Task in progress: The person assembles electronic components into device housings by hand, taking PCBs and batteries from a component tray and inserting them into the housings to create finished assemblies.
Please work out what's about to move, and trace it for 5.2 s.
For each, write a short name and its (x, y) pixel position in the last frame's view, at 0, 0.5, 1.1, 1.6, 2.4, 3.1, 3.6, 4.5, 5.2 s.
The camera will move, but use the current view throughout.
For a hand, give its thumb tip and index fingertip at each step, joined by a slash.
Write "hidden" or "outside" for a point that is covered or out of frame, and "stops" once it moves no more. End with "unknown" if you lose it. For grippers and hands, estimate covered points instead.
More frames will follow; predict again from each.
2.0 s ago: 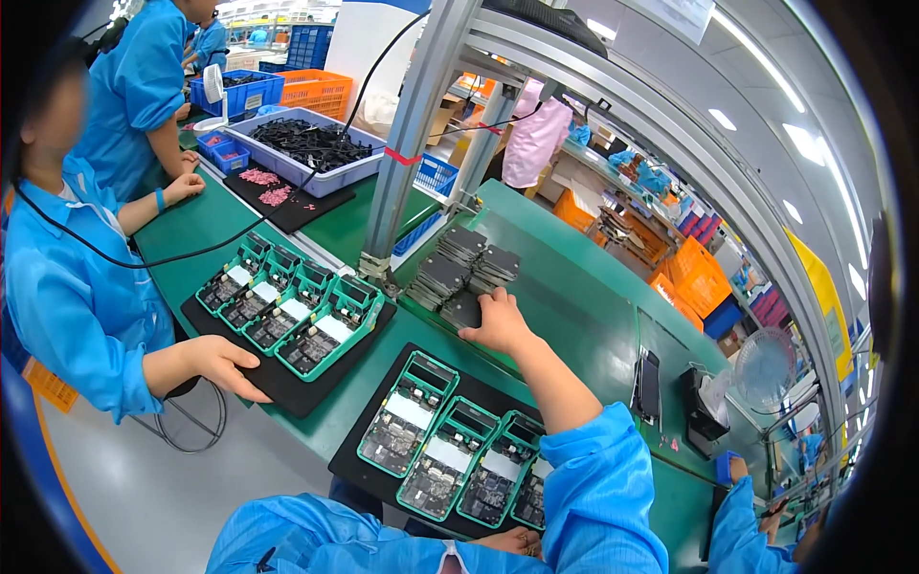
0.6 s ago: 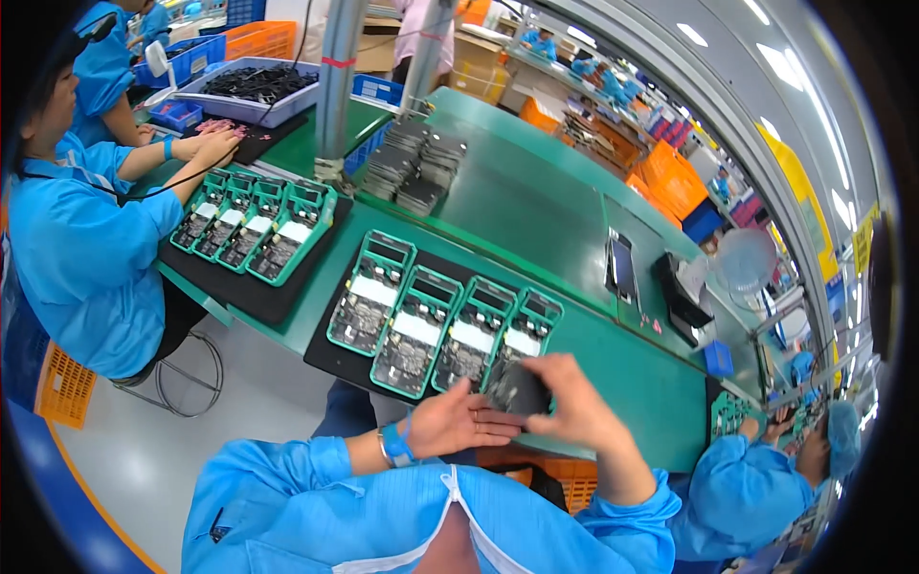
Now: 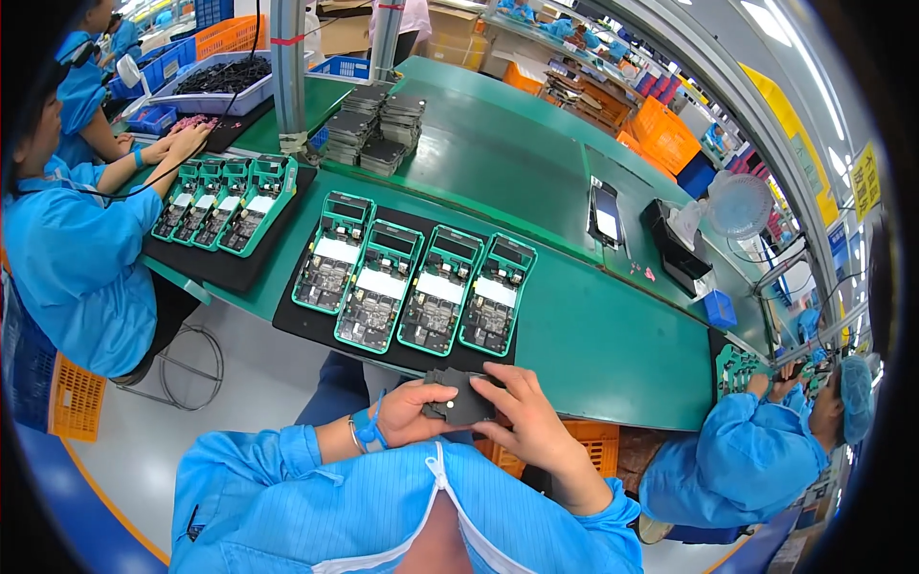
stack of black circuit boards: (454, 397) (449, 393) (419, 381) (372, 371) (339, 382) (288, 372) (271, 373) (258, 376) (222, 366)
black circuit board: hidden (510, 335) (485, 322) stops
black circuit board: hidden hidden hidden (426, 368) (427, 323) stops
black circuit board: hidden hidden hidden hidden hidden (372, 345) (369, 321) (363, 321) hidden
left hand: (453, 391)/(478, 384) (447, 393)/(472, 382) (412, 383)/(441, 367) (376, 373)/(401, 356) (329, 385)/(355, 363) (284, 371)/(312, 353) (263, 378)/(289, 355) (250, 381)/(274, 359) (215, 362)/(240, 342)
right hand: (480, 431)/(478, 380) (518, 362)/(517, 334) (494, 351)/(487, 327) (434, 394)/(415, 357) (420, 357)/(406, 325) (348, 376)/(328, 345) (343, 352)/(325, 329) (326, 360)/(306, 335) (269, 361)/(243, 335)

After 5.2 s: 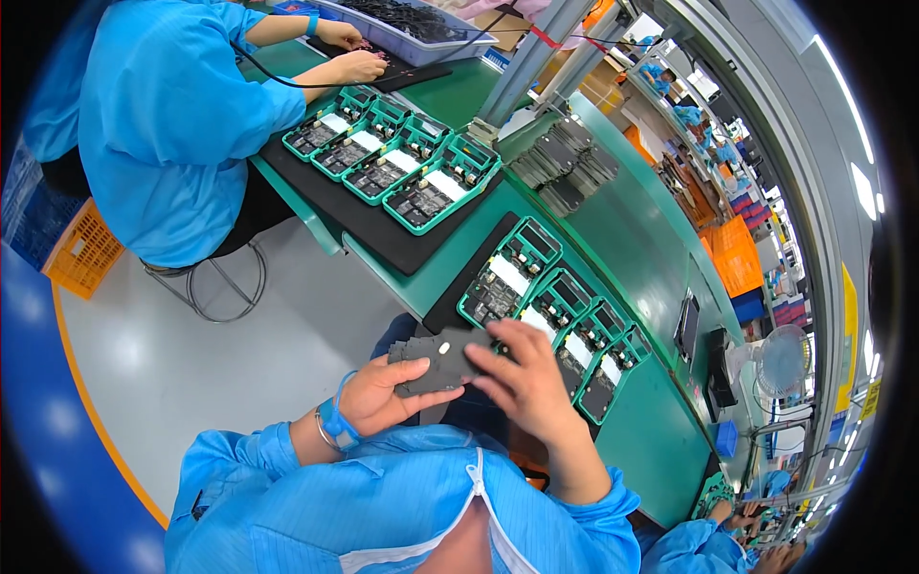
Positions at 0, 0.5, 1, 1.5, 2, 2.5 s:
stack of black circuit boards: (422, 366) (418, 368) (415, 371) (423, 307) (465, 311) (520, 345)
black tray with four green housings: (546, 323) (546, 323) (546, 323) (546, 323) (543, 338) (590, 379)
black circuit board: (597, 397) (597, 397) (597, 397) (597, 397) (597, 397) (642, 423)
black circuit board: (564, 377) (564, 377) (564, 377) (564, 377) (564, 377) (613, 419)
black circuit board: hidden hidden hidden (518, 357) (518, 357) (575, 408)
black circuit board: (462, 354) (490, 303) (488, 299) (489, 305) (489, 305) (549, 364)
right hand: (485, 381)/(478, 349) (489, 341)/(489, 313) (470, 352)/(494, 313) (548, 430)/(568, 408) (637, 419)/(640, 407) (666, 442)/(669, 426)

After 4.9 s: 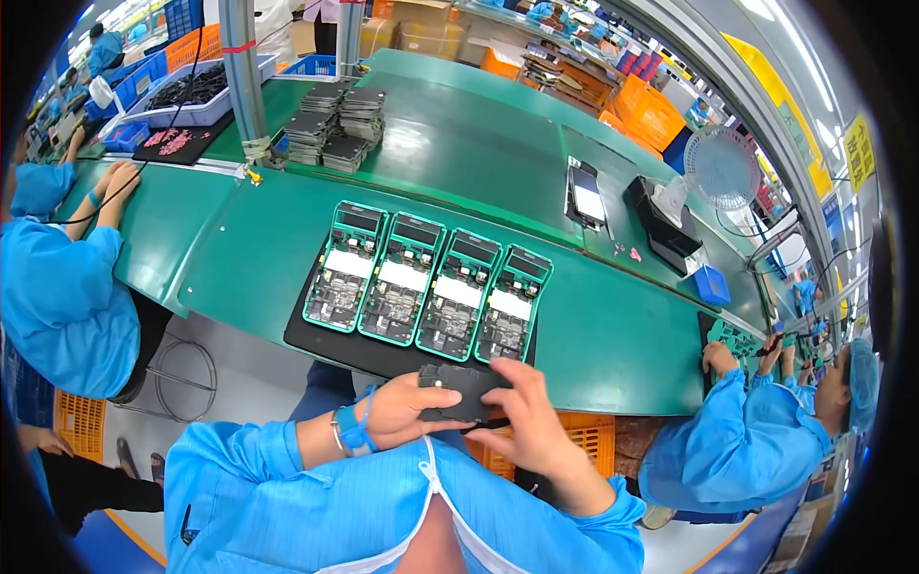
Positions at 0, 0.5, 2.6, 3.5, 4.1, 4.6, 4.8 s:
stack of black circuit boards: (451, 393) (430, 372) (343, 387) (299, 380) (279, 373) (259, 380) (259, 382)
black circuit board: (484, 390) (502, 340) hidden (508, 346) stops
black circuit board: hidden hidden hidden hidden (271, 363) (283, 317) (275, 316)
left hand: (453, 397)/(473, 378) (426, 371)/(452, 359) (340, 391)/(364, 368) (292, 370)/(327, 364) (267, 362)/(297, 351) (248, 373)/(278, 365) (248, 375)/(277, 366)
right hand: (480, 430)/(491, 393) (512, 367)/(511, 341) (433, 384)/(431, 349) (374, 355)/(364, 325) (320, 386)/(292, 351) (319, 338)/(304, 311) (308, 335)/(295, 305)

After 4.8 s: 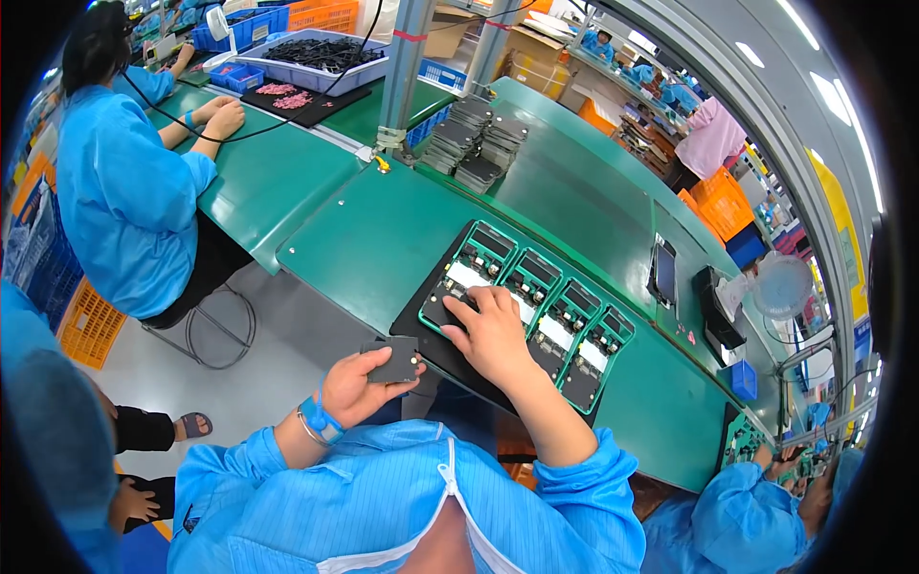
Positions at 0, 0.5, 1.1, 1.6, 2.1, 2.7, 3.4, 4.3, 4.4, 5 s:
stack of black circuit boards: (391, 359) (390, 359) (399, 370) (415, 368) (425, 353) (431, 343) (478, 390) (404, 411) (413, 422) (374, 441)
black tray with four green housings: (518, 321) (518, 321) (518, 321) (518, 321) (530, 324) (530, 322) (574, 346) (682, 420) (664, 425) (664, 425)
black circuit board: (582, 386) (582, 386) (582, 386) (582, 386) (588, 384) (588, 381) (618, 387) hidden hidden hidden
black circuit board: (546, 357) (546, 357) (546, 357) (546, 357) (554, 360) (556, 355) (588, 372) hidden hidden hidden
black circuit board: hidden hidden (512, 352) (512, 352) (521, 336) (527, 334) (572, 361) hidden hidden hidden
black circuit board: (448, 306) (450, 305) (468, 324) (468, 324) (477, 305) (485, 302) (535, 345) hidden hidden hidden
left hand: (385, 349)/(411, 349) (386, 349)/(412, 348) (392, 360)/(417, 357) (405, 361)/(433, 353) (413, 342)/(443, 336) (421, 334)/(450, 328) (471, 370)/(499, 376) (398, 395)/(427, 396) (407, 408)/(434, 414) (371, 431)/(397, 439)
right hand: (452, 330)/(451, 301) (452, 331)/(448, 307) (436, 382)/(432, 363) (480, 423)/(457, 409) (528, 389)/(498, 389) (539, 373)/(501, 375) (581, 406)/(559, 407) (672, 473)/(664, 467) (666, 475)/(660, 466) (469, 444)/(469, 432)

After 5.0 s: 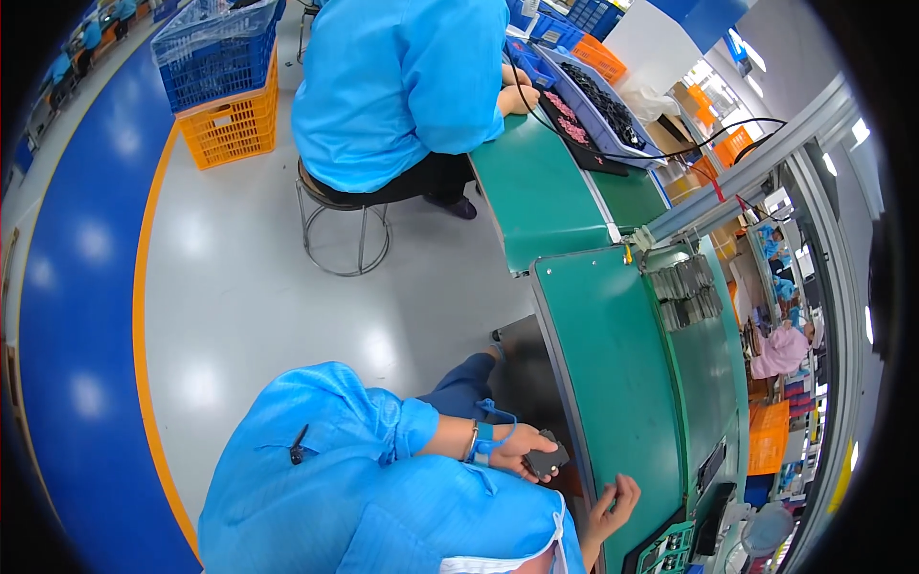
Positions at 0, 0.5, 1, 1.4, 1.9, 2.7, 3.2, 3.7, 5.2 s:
stack of black circuit boards: (546, 455) (544, 452) (557, 466) (563, 476) (560, 461) (551, 461) (536, 487) (531, 488) (499, 453)
left hand: (558, 447)/(560, 462) (558, 446)/(557, 462) (570, 458)/(567, 472) (576, 466)/(573, 478) (573, 451)/(569, 466) (563, 460)/(559, 476) (544, 480)/(545, 497) (543, 483)/(541, 498) (506, 439)/(510, 455)
right hand: (616, 488)/(620, 480) (625, 466)/(627, 458) (635, 466)/(633, 460) (630, 464)/(629, 458) (624, 456)/(623, 451) (619, 466)/(614, 466) (627, 494)/(623, 495) (623, 498)/(616, 502) (615, 507)/(610, 509)

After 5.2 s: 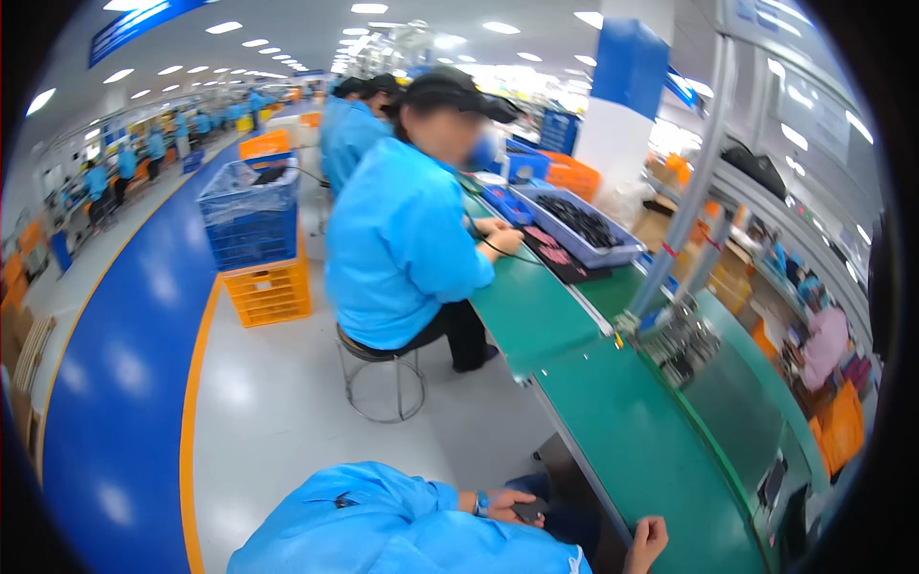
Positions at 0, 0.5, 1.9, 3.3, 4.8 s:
stack of black circuit boards: (530, 509) (529, 470) (505, 479) (508, 470) (519, 509)
left hand: (533, 496)/(541, 510) (524, 458)/(538, 469) (507, 469)/(516, 478) (514, 465)/(519, 473) (525, 509)/(522, 516)
right hand: (640, 519)/(637, 523) (640, 484)/(638, 490) (639, 489)/(637, 497) (616, 473)/(614, 480) (627, 488)/(629, 492)

